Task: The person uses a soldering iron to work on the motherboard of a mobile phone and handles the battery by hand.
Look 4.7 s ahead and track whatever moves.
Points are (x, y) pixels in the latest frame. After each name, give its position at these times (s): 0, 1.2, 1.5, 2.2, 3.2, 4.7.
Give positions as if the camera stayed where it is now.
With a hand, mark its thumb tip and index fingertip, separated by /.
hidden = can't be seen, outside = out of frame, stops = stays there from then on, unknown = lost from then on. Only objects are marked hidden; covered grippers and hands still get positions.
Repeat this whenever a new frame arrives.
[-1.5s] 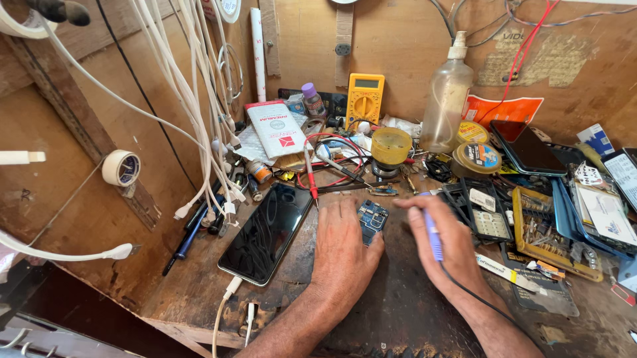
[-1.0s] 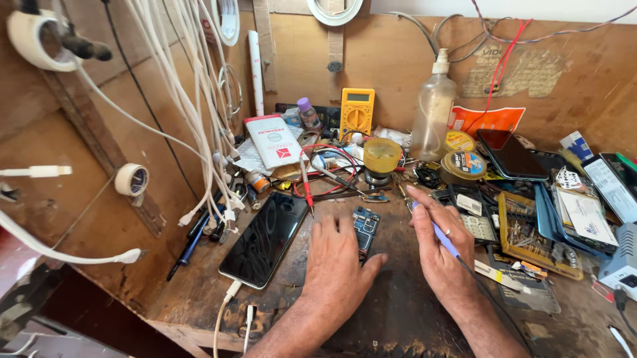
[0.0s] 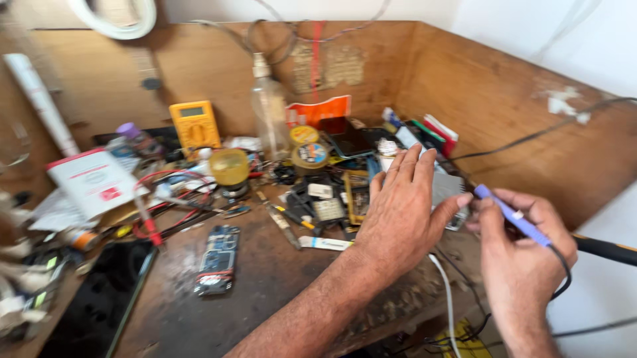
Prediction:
purple soldering iron: (513, 216) (500, 228) (486, 226) hidden hidden hidden
red multimeter probe: (147, 221) (147, 221) (147, 221) (152, 202) (181, 204) hidden
black multimeter probe: (184, 203) (184, 203) (184, 203) (174, 203) (191, 190) hidden
left hand: (463, 200)/(427, 150) (422, 207)/(404, 182) (331, 180)/(317, 160) (145, 213)/(118, 202) (164, 206)/(170, 197) (244, 146)/(238, 144)
right hand: (489, 197)/(494, 194) (482, 216)/(469, 232) (412, 211)/(404, 223) (189, 208)/(196, 203) (178, 217)/(187, 225) (189, 227)/(192, 213)

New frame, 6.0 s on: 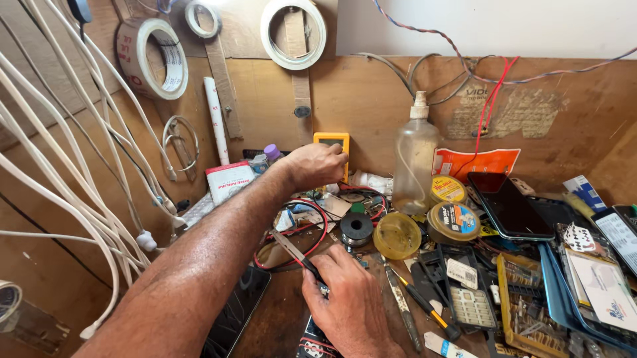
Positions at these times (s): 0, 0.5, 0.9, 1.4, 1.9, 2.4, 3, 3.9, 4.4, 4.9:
red multimeter probe: (292, 251) (298, 261) (302, 266) hidden hidden hidden (307, 246) (274, 281) (292, 274) (298, 277)
black multimeter probe: (302, 259) (308, 266) (312, 273) (316, 278) (318, 279) (320, 272) (328, 257) (377, 260) (385, 283) (384, 284)
left hand: (328, 173)/(327, 170) (331, 164)/(333, 163) (333, 165)/(324, 166) (332, 167)/(323, 165) (332, 167)/(325, 164) (338, 151)/(322, 146) (312, 251)/(316, 249) (282, 282)/(280, 275) (301, 280)/(294, 272) (311, 283)/(300, 276)
right hand: (307, 274)/(313, 267) (306, 275)/(312, 269) (306, 277)/(312, 267) (303, 276)/(308, 262) (301, 279)/(308, 261) (313, 273)/(317, 263) (324, 273)/(327, 270) (357, 274)/(356, 268) (359, 291)/(358, 284) (355, 289)/(357, 287)

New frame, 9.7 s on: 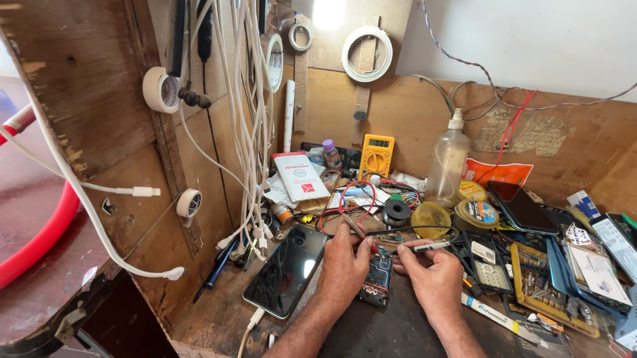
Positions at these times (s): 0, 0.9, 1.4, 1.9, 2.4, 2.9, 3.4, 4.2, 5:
red multimeter probe: (361, 233) (362, 234) (362, 235) (358, 234) (372, 232) (349, 224) (349, 218) (349, 218) hidden
black multimeter probe: (423, 248) (424, 249) (423, 249) (420, 246) (395, 242) (377, 245) (371, 230) (371, 230) hidden
left hand: (370, 238)/(362, 236) (369, 239)/(363, 234) (370, 240)/(361, 236) (367, 239)/(358, 234) (390, 240)/(381, 238) (372, 224)/(341, 199) (438, 307)/(436, 292) (450, 313)/(448, 303) unknown
right hand: (401, 247)/(402, 247) (403, 248)/(403, 249) (402, 249)/(401, 249) (401, 246)/(400, 245) (393, 256)/(391, 244) (407, 248)/(412, 242) (451, 308)/(453, 296) (462, 314)/(466, 309) unknown

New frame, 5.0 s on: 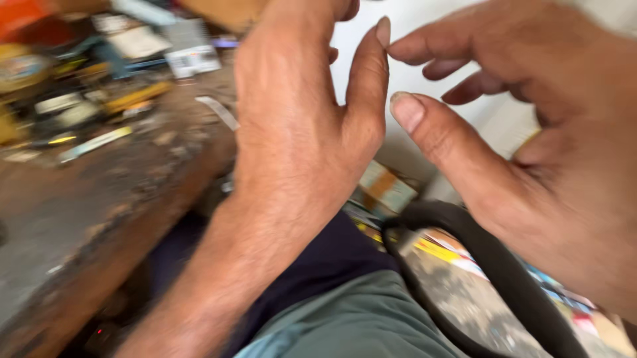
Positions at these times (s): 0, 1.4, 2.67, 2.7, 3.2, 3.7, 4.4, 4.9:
black phone battery: hidden hidden outside outside outside (555, 183) (256, 159) (144, 168)
left hand: (370, 45)/(353, 14) outside (626, 264)/outside (623, 263)/outside outside (555, 183)/(554, 174) (241, 161)/(239, 151) (128, 170)/(121, 161)
right hand: (407, 112)/(412, 52) outside (635, 253)/outside (636, 251)/outside outside (564, 195)/(574, 180) (264, 164)/(260, 152) (154, 173)/(147, 163)

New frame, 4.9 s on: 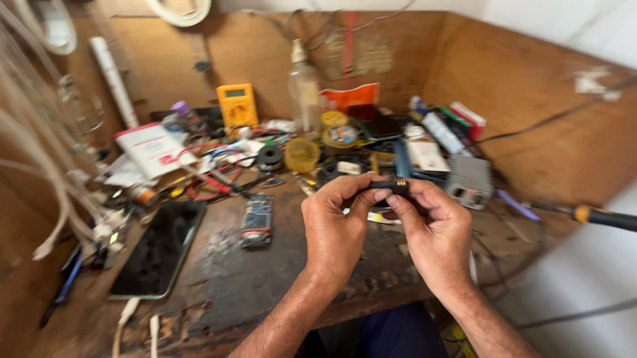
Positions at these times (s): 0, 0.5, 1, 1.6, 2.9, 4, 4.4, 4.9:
phone motherboard: (257, 221) (257, 221) (257, 221) (293, 177) (269, 147) (261, 158) stops
black phone battery: (389, 191) (319, 157) (324, 156) (344, 155) (311, 142) (280, 149) stops
left hand: (380, 188)/(379, 176) (312, 157)/(309, 146) (267, 158)/(260, 156) (302, 180)/(278, 182) (262, 145)/(279, 133) (261, 147)/(282, 135) stops
right hand: (391, 198)/(390, 185) (322, 163)/(322, 153) (325, 155)/(325, 152) (345, 148)/(343, 144) (323, 134)/(318, 115) (281, 163)/(279, 133) (283, 167)/(281, 135) (281, 168)/(278, 136)

